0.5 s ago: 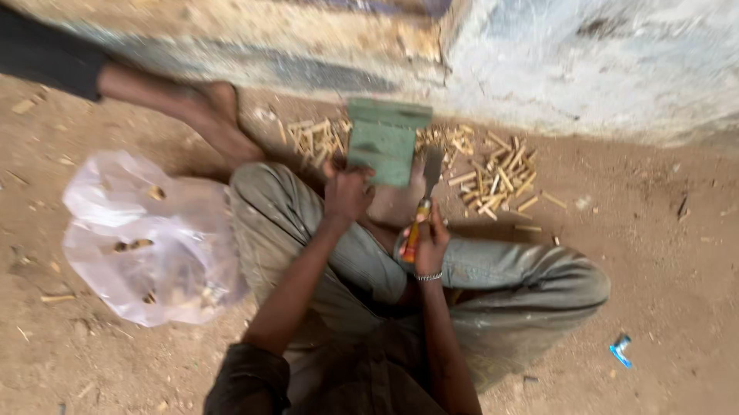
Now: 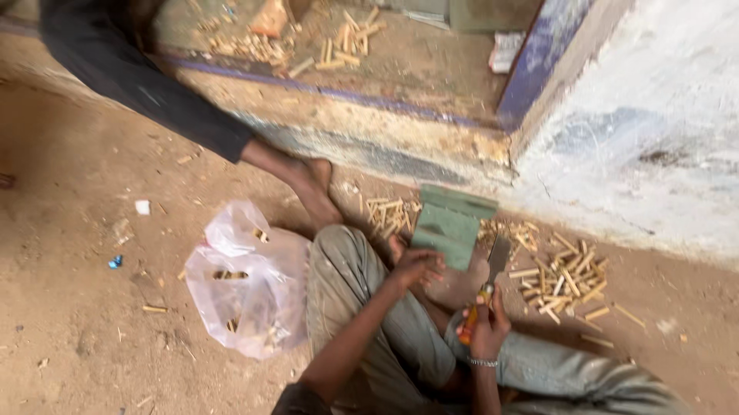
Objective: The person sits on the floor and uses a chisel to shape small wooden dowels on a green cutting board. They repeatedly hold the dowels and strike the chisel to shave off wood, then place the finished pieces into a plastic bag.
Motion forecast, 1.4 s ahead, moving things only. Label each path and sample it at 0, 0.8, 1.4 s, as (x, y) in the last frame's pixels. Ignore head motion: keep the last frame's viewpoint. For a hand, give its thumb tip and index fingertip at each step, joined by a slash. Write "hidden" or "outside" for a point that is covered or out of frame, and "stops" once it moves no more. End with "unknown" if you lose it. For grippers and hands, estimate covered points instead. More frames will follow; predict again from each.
left hand: (444, 257)/(448, 253) (434, 244)/(443, 245) (436, 246)/(444, 244)

